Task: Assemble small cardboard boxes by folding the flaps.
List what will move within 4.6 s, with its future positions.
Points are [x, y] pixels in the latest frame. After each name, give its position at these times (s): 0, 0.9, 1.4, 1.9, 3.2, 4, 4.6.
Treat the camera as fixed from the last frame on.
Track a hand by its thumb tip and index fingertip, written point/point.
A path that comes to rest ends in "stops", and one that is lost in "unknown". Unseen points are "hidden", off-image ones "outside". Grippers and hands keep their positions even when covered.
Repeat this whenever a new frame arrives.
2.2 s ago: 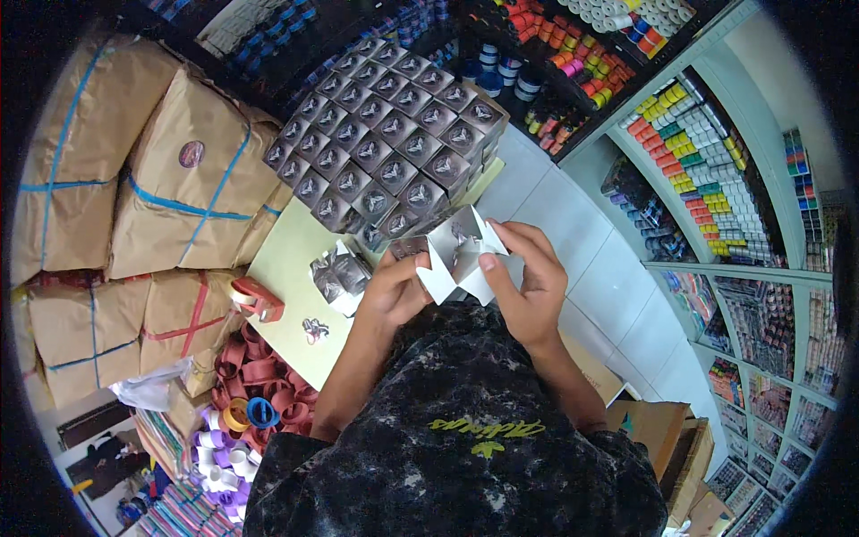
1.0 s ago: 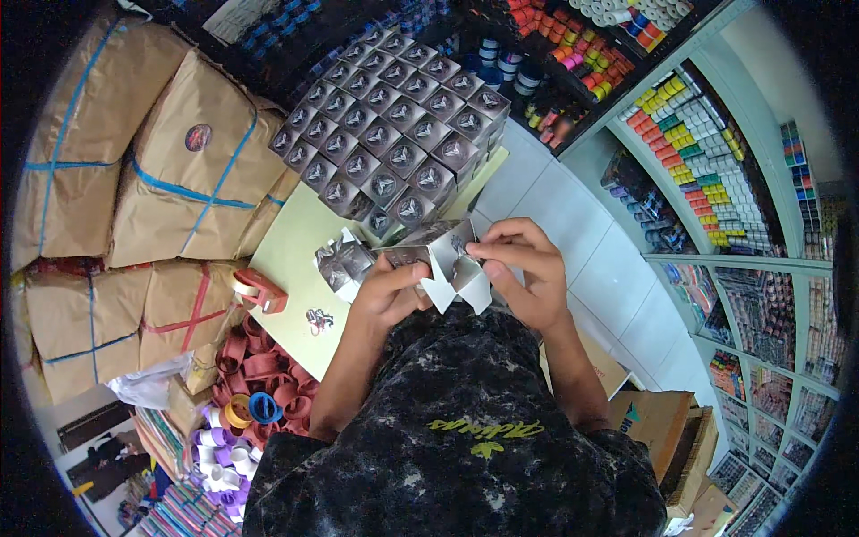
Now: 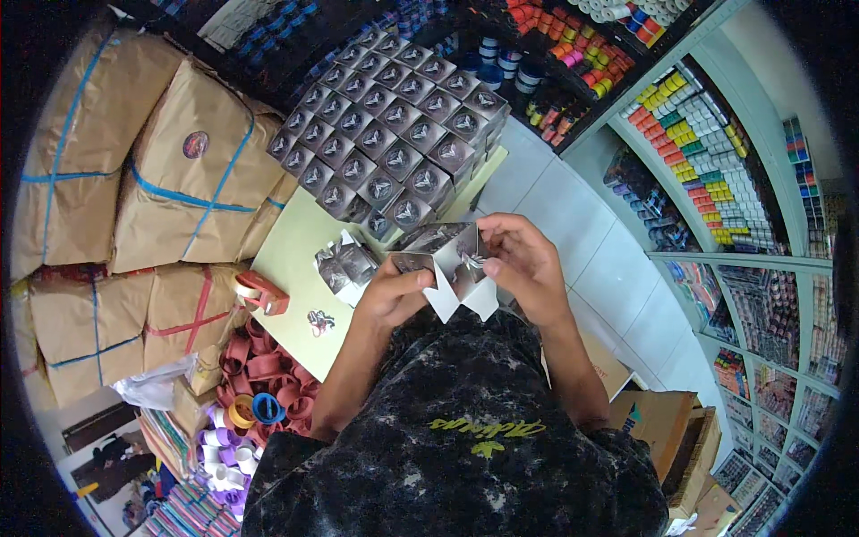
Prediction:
small gray printed cardboard box: [447, 263] [440, 245] [434, 237] [424, 235] [443, 249] [444, 254] [431, 238]
left hand: [422, 281]/[444, 248] [421, 259]/[431, 229] [430, 264]/[434, 231] [431, 263]/[433, 226] [432, 274]/[442, 229] [430, 281]/[444, 238] [397, 250]/[420, 220]
right hand: [480, 266]/[481, 225] [466, 315]/[475, 242] [486, 259]/[489, 245] [478, 257]/[480, 243] [474, 269]/[488, 227] [470, 274]/[490, 230] [481, 300]/[469, 263]

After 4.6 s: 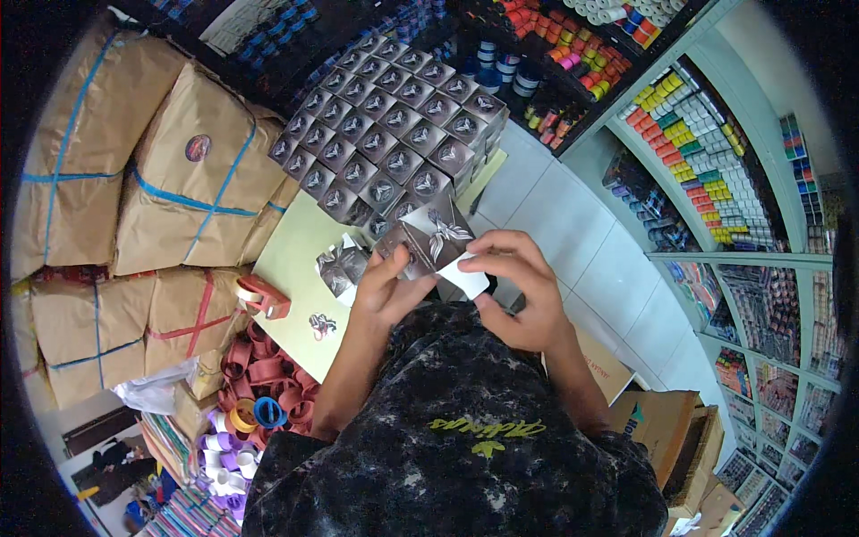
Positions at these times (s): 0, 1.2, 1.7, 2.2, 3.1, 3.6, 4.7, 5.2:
small gray printed cardboard box: [432, 239] [430, 262] [432, 269] [440, 272] [443, 279] [458, 275] [482, 248] [453, 230]
left hand: [398, 252]/[421, 222] [400, 266]/[425, 232] [407, 287]/[431, 236] [413, 291]/[438, 235] [415, 305]/[443, 244] [433, 298]/[459, 249] [450, 251]/[464, 206] [448, 228]/[453, 200]
right hand: [482, 300]/[470, 263] [462, 290]/[457, 269] [473, 296]/[463, 282] [478, 294]/[490, 250] [476, 304]/[489, 250] [482, 290]/[495, 242] [521, 233]/[484, 211] [496, 231]/[490, 193]

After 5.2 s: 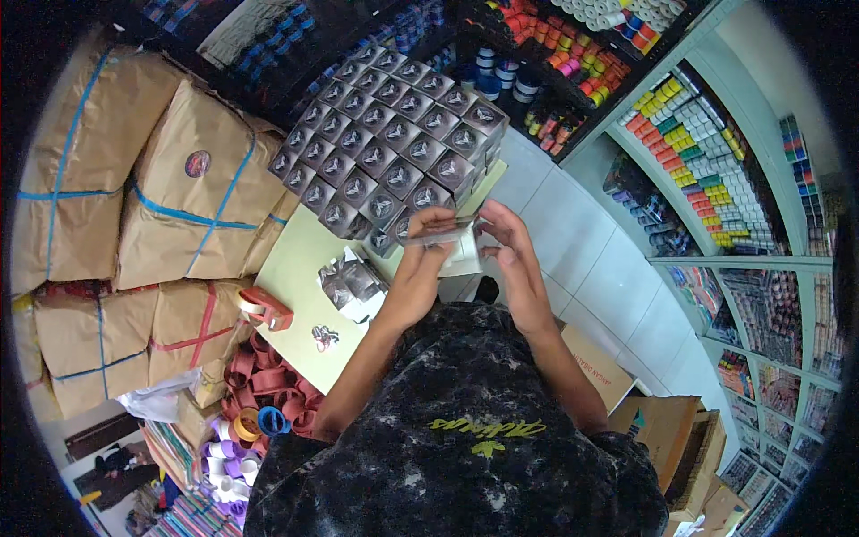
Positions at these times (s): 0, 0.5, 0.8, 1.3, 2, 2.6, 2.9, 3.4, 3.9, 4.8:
small gray printed cardboard box: [454, 247] [470, 230] [468, 218] [472, 224] [472, 243] [468, 251] stops
left hand: [448, 245]/[453, 216] [463, 244]/[468, 206] [460, 233]/[464, 197] [468, 233]/[463, 198] [467, 262]/[461, 219] [464, 272]/[462, 230] [467, 265]/[462, 225] stops
right hand: [496, 248]/[490, 209] [470, 246]/[472, 208] [474, 237]/[470, 194] [480, 235]/[475, 203] [508, 230]/[491, 230] [519, 237]/[524, 215] [537, 236]/[544, 219] [515, 236]/[534, 214] [515, 239]/[524, 220] [528, 246]/[522, 231]

